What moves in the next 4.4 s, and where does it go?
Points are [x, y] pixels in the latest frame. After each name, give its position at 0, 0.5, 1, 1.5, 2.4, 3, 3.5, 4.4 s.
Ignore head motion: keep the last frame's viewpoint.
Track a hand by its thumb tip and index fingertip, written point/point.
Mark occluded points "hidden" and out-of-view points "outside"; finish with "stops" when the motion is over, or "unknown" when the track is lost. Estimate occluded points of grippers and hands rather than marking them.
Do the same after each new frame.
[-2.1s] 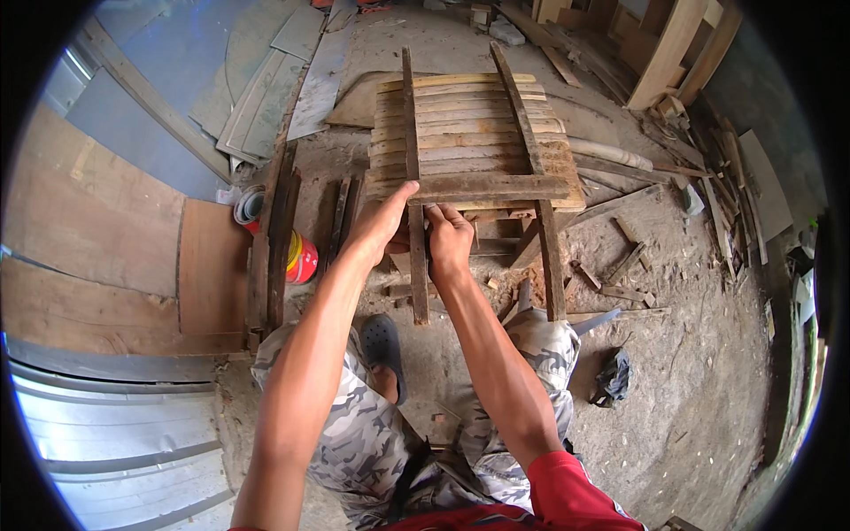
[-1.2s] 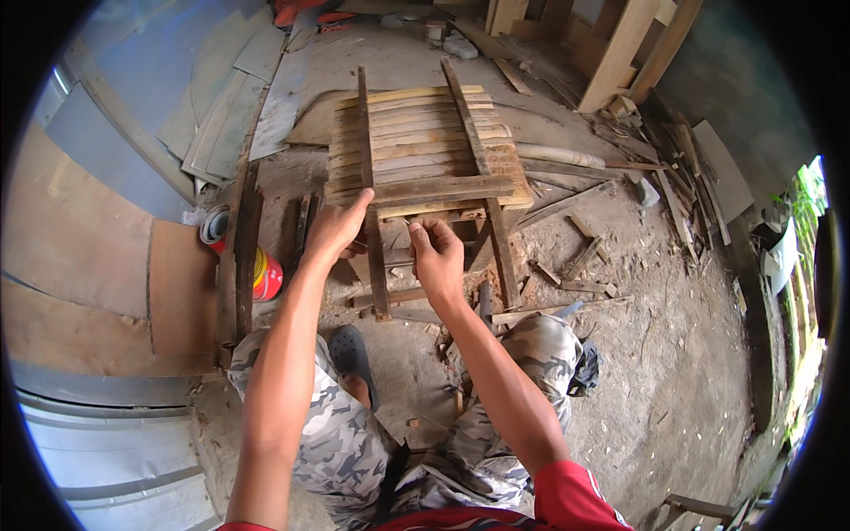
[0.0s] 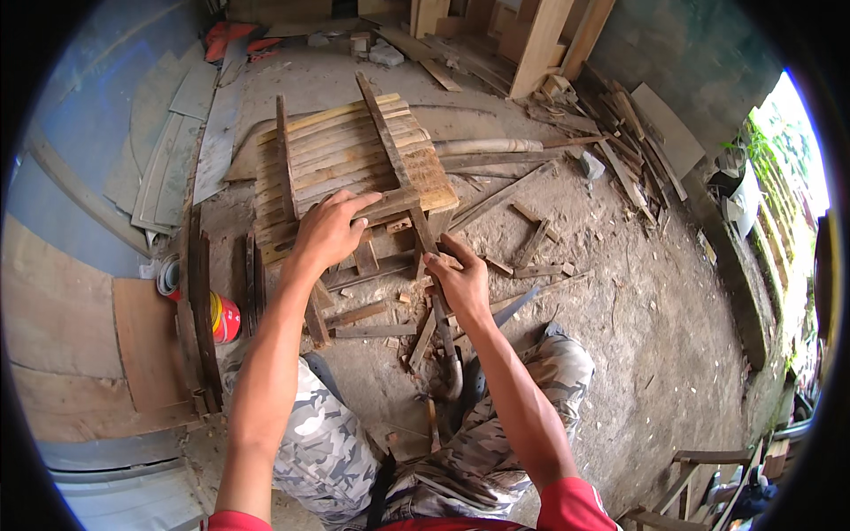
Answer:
left hand: [363, 222]/[375, 194] [369, 216]/[375, 193] [367, 217]/[373, 195] [368, 217]/[374, 193] [364, 202]/[340, 217] [377, 195]/[349, 223] [379, 197]/[352, 222] [366, 195]/[334, 218]
right hand: [427, 257]/[441, 236] [419, 254]/[435, 230] [399, 231]/[419, 203] [402, 230]/[419, 203] [463, 214]/[456, 202] [400, 236]/[391, 234] [383, 278]/[383, 273] [419, 271]/[421, 264]

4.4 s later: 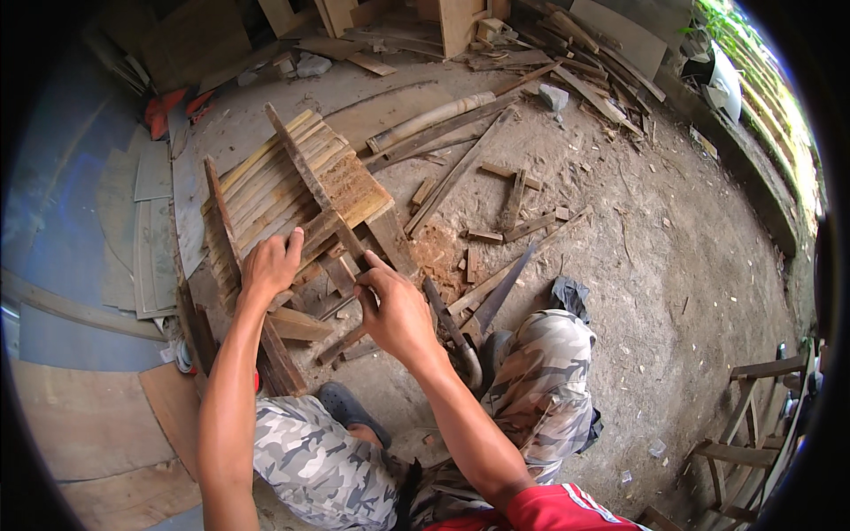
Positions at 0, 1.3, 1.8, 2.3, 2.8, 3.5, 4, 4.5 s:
right hand: [366, 290]/[367, 281] [349, 236]/[340, 244] [346, 237]/[338, 240] [349, 237]/[341, 243] [347, 233]/[344, 259] [352, 238]/[349, 259] [357, 248]/[354, 268] [347, 234]/[343, 244]

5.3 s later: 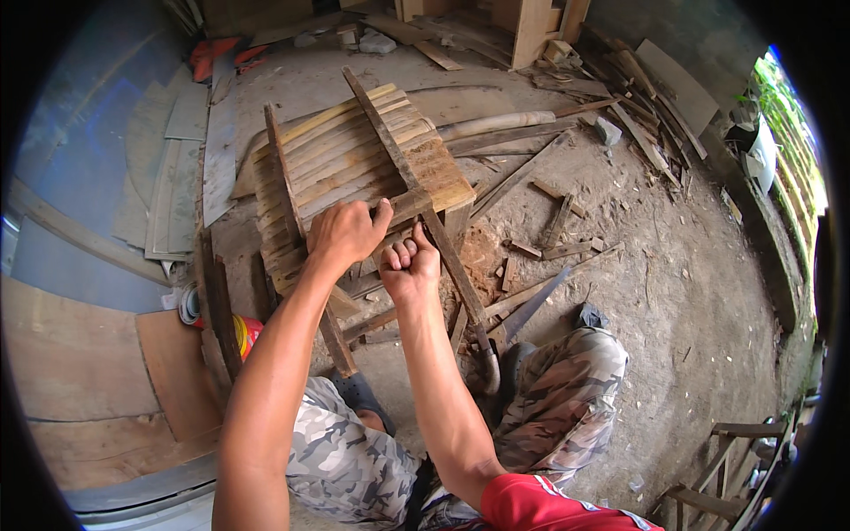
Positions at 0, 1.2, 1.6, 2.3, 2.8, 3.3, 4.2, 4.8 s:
short flat wooden plank: [373, 218] [348, 215] [363, 246] [352, 210] [346, 223] [349, 223] [349, 231] [338, 224]
machete with curved handle: [483, 344] [483, 344] [483, 344] [483, 344] [483, 344] [475, 328] [468, 328] [454, 351]
long dark wooden rail: [412, 185] [412, 185] [412, 185] [387, 162] [388, 185] stops
left hand: [387, 202]/[358, 232] [351, 156]/[376, 184] [349, 172]/[402, 191] [378, 176]/[367, 193] [379, 195]/[358, 215] [380, 192]/[357, 223] [391, 200]/[364, 225] [382, 200]/[352, 227]
right hand: [420, 224]/[416, 228] [491, 338]/[484, 336] [491, 269]/[498, 258] [430, 284]/[445, 262] [463, 252]/[464, 257] [484, 350]/[494, 346] [469, 363]/[484, 352] [498, 338]/[509, 335]

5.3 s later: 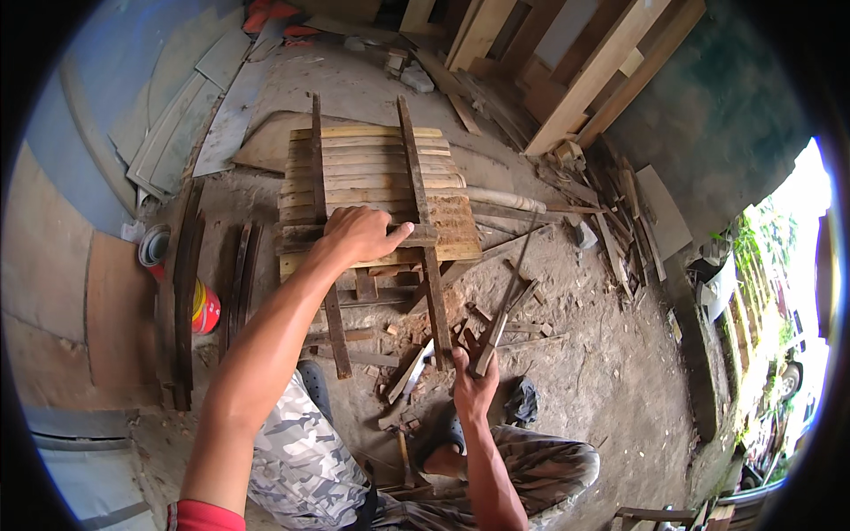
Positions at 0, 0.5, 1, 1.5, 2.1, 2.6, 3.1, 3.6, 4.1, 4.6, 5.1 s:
short flat wooden plank: [359, 236] [357, 235] [357, 234] [355, 235] [349, 229] [346, 224] [351, 224] [346, 230] [354, 226] [341, 223] [336, 228]
hand saw with wooden handle: [494, 332] [477, 320] [495, 304] [540, 316] [559, 308] [579, 317] [596, 312] [613, 324] [699, 333] [631, 328] [597, 330]
left hand: [412, 228]/[373, 241] [409, 227]/[372, 241] [407, 227]/[379, 234] [402, 227]/[384, 232] [397, 221]/[379, 223] [395, 219]/[382, 220] [399, 213]/[377, 218] [403, 216]/[373, 230] [391, 216]/[364, 221] [395, 211]/[365, 222] [392, 216]/[366, 227]
right hand: [458, 350]/[472, 339] [429, 347]/[452, 346] [437, 346]/[457, 343] [440, 368]/[461, 352] [431, 369]/[453, 354] [419, 369]/[446, 348] [447, 355]/[458, 348] [435, 408]/[452, 390] [418, 410]/[435, 397] [412, 404]/[431, 391] [425, 425]/[450, 385]

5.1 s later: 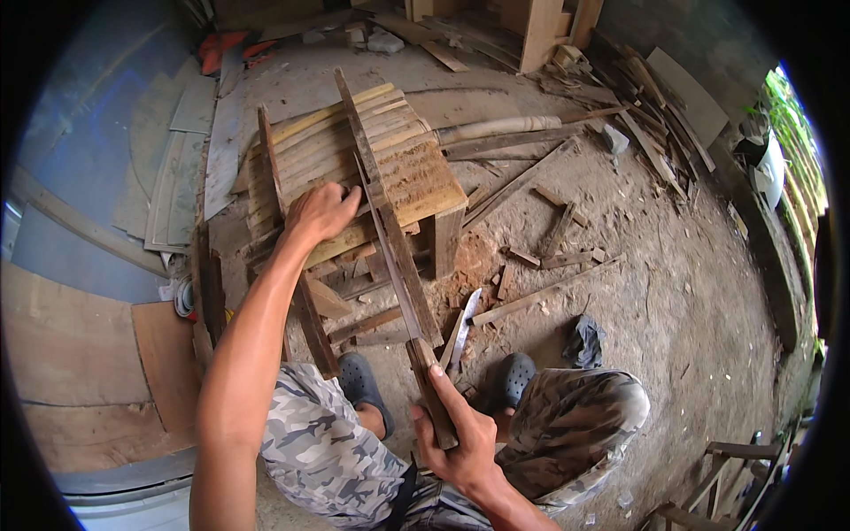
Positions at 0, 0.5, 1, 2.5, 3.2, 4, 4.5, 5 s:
short flat wooden plank: [307, 226] [309, 229] [314, 226] [317, 222] [316, 230] [271, 297] [316, 228] [327, 217]
hand saw with wooden handle: [414, 339] [408, 308] [406, 282] [470, 283] [470, 233] [434, 202] [466, 223] [468, 298]
long dark wooden rail: [379, 196] [379, 196] [379, 196] [379, 196] [379, 196] [369, 156] stops
long dark wooden rail: [284, 223] [284, 223] [284, 223] [284, 223] [284, 223] [269, 203] [262, 189] [262, 189]
left hand: [361, 191]/[336, 213] [358, 188]/[333, 213] [364, 187]/[344, 211] [367, 181]/[337, 220] [381, 198]/[344, 234] [327, 316]/[299, 272] [386, 226]/[349, 207] [373, 184]/[352, 215]
right hand: [420, 414]/[436, 367] [414, 382]/[429, 332] [415, 354]/[428, 304] [446, 346]/[467, 303] [439, 280]/[469, 240] [416, 272]/[423, 225] [465, 277]/[474, 233] [473, 362]/[493, 310]

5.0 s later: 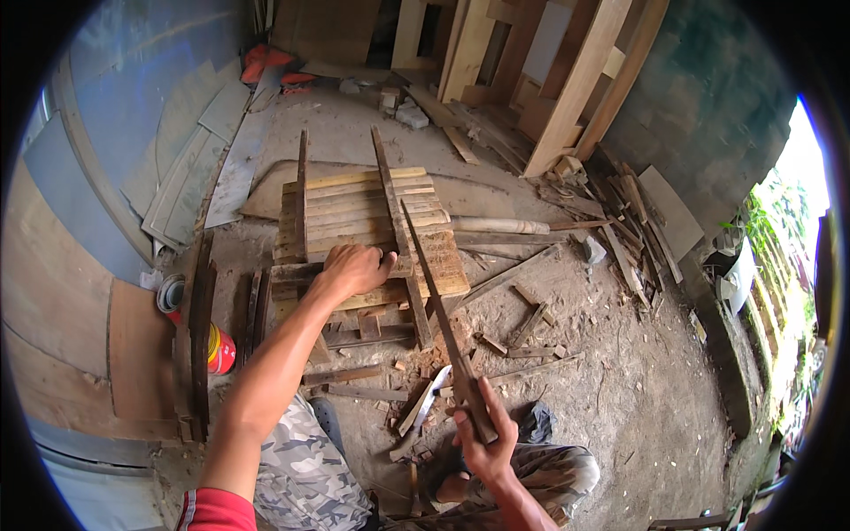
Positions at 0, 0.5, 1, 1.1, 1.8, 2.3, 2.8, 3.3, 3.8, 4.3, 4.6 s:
hand saw with wooden handle: [460, 365] [431, 387] [424, 394] [414, 358] [417, 355] [419, 351] [430, 400] [428, 399] [417, 350] [408, 306] [438, 392]
left hand: [390, 254]/[363, 275] [388, 258]/[360, 279] [383, 253]/[358, 275] [369, 251]/[351, 271] [377, 246]/[353, 265] [375, 250]/[358, 265] [387, 247]/[365, 276] [382, 245]/[363, 269] [378, 243]/[364, 263] [372, 243]/[360, 257] [387, 244]/[372, 274]
right hand: [456, 416]/[478, 377] [426, 446]/[452, 409] [413, 448]/[444, 408] [405, 414]/[436, 374] [410, 409]/[437, 368] [416, 401]/[437, 361] [425, 449]/[448, 407] [424, 452]/[447, 407] [415, 404]/[432, 363] [410, 360]/[425, 319] [439, 447]/[456, 400]

